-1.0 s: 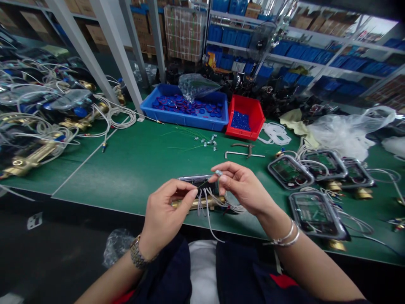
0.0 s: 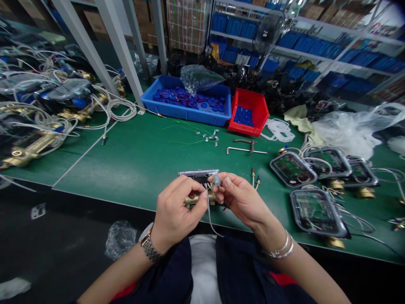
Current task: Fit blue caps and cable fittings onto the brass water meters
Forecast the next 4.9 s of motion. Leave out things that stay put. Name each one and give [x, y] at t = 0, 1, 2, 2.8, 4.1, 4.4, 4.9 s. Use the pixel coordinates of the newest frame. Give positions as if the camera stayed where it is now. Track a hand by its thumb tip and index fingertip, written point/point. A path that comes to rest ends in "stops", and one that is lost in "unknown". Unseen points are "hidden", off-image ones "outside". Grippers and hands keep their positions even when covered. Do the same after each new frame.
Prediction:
small seal with green wire: [216, 180] [216, 181] [216, 182] [215, 183] [206, 187] [204, 189] [204, 184]
left hand: [204, 192]/[203, 198] [205, 193]/[204, 199] [204, 193]/[204, 199] [203, 194]/[202, 199] [197, 190]/[208, 178] [200, 191]/[212, 183] [199, 184]/[204, 182]
right hand: [222, 179]/[212, 183] [222, 182]/[211, 181] [222, 181]/[211, 181] [221, 182]/[210, 183] [200, 192]/[208, 190] [209, 191]/[207, 192] [209, 183]/[208, 192]

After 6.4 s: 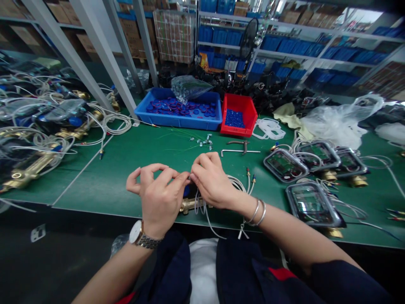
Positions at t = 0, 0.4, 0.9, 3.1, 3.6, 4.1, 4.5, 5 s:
brass water meter with cables: [191, 193] [190, 194] [190, 194] [49, 169] hidden hidden hidden [48, 166]
brass water meter with cables: [315, 206] [315, 206] [315, 206] [315, 206] [315, 206] [286, 213] [226, 201] [203, 194]
L-shaped metal hex key: [240, 151] [240, 151] [240, 151] [240, 151] [240, 151] [240, 151] [240, 151] [252, 150]
left hand: [186, 179]/[189, 177] [187, 180]/[188, 179] [188, 177]/[189, 179] [21, 166]/[11, 167] unknown
right hand: [191, 176]/[193, 179] [189, 178]/[190, 178] [191, 176]/[190, 178] [208, 198]/[207, 205] [378, 193]/[358, 189] [317, 208]/[302, 196] [242, 192]/[235, 183] [230, 151]/[230, 150]

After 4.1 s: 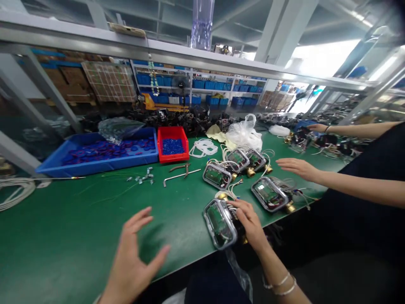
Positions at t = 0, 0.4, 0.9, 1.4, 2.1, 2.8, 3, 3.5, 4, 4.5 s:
brass water meter with cables: [224, 223] [168, 239] [142, 244] [143, 232] [143, 232] [143, 232] [139, 235] [144, 230] [146, 229] [148, 228]
L-shaped metal hex key: [181, 175] [181, 175] [190, 173] [185, 171] [176, 167] [192, 194] [193, 204] [171, 219] [166, 230] [176, 234]
round blue cap: hidden hidden hidden hidden [103, 190] [82, 245] [105, 238] [138, 242] stops
right hand: [236, 209]/[228, 202] [169, 226]/[164, 219] [170, 181]/[170, 179] [180, 183]/[180, 182] [179, 169]/[179, 169] [193, 202]/[190, 196] [192, 210]/[187, 202] [172, 223]/[164, 216] [148, 238]/[143, 237] [150, 230]/[148, 236]

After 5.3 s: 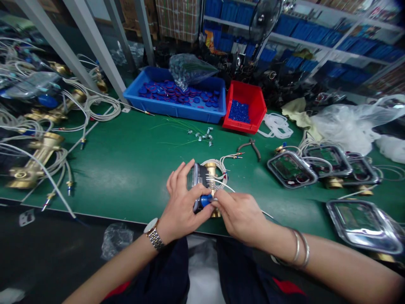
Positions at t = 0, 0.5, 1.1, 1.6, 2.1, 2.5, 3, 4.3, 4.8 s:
brass water meter with cables: [202, 185] [203, 185] [201, 183] [203, 185] [204, 196] [204, 186] [202, 181] [199, 174] [194, 175]
L-shaped metal hex key: [247, 207] [236, 188] [238, 200] [239, 210] [106, 223] [225, 181] [236, 192] [208, 225] [317, 140]
round blue cap: [206, 200] [205, 202] [202, 204] [202, 211] [202, 209] [203, 208] [210, 203] [219, 192] [210, 191]
left hand: [211, 204]/[210, 194] [211, 205]/[208, 195] [208, 204]/[206, 197] [210, 206]/[205, 198] [211, 206]/[208, 193] [211, 210]/[209, 191] [208, 208]/[208, 183] [212, 191]/[206, 170] [204, 191]/[200, 170]
right hand: [218, 201]/[217, 205] [220, 201]/[217, 203] [218, 204]/[213, 201] [261, 239]/[257, 227] [119, 219]/[129, 203] [228, 161]/[229, 164] [253, 206]/[252, 212] [186, 221]/[186, 243] [306, 149]/[295, 157]

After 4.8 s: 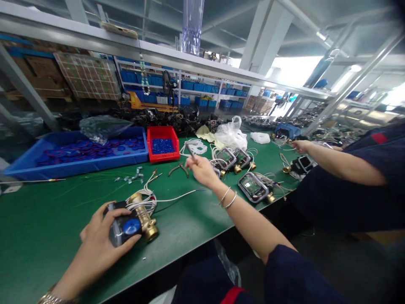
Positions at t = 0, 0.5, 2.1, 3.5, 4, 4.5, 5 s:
brass water meter with cables: [130, 222] [130, 224] [115, 232] stops
brass water meter with cables: [214, 171] [201, 182] [169, 215] [174, 207] stops
L-shaped metal hex key: [191, 155] [204, 167] hidden [181, 189] [183, 190] [192, 191] [185, 199]
round blue cap: [131, 226] [129, 229] hidden [115, 237] stops
left hand: [135, 231]/[128, 213] [133, 233]/[125, 215] [117, 148]/[115, 146] [178, 211]/[171, 198] [178, 210]/[175, 201] [177, 209]/[175, 205] [178, 208]/[174, 206]
right hand: [189, 162]/[187, 169] [203, 168]/[206, 175] unknown

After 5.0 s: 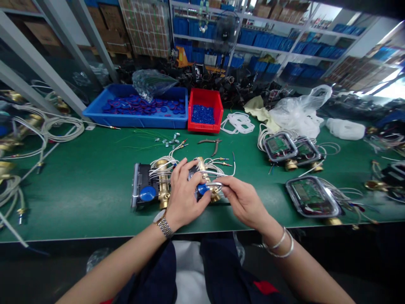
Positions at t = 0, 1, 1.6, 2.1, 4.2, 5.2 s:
brass water meter with cables: [201, 182] [204, 184] [205, 184] [205, 184] [205, 180] [198, 170]
L-shaped metal hex key: [220, 185] [224, 162] [212, 182] [227, 164] [207, 161] [94, 214]
right hand: [224, 190]/[214, 184] [213, 182]/[202, 184] [213, 185]/[205, 183] [211, 187]/[205, 186] [194, 136]/[191, 139] [84, 222]/[108, 213]

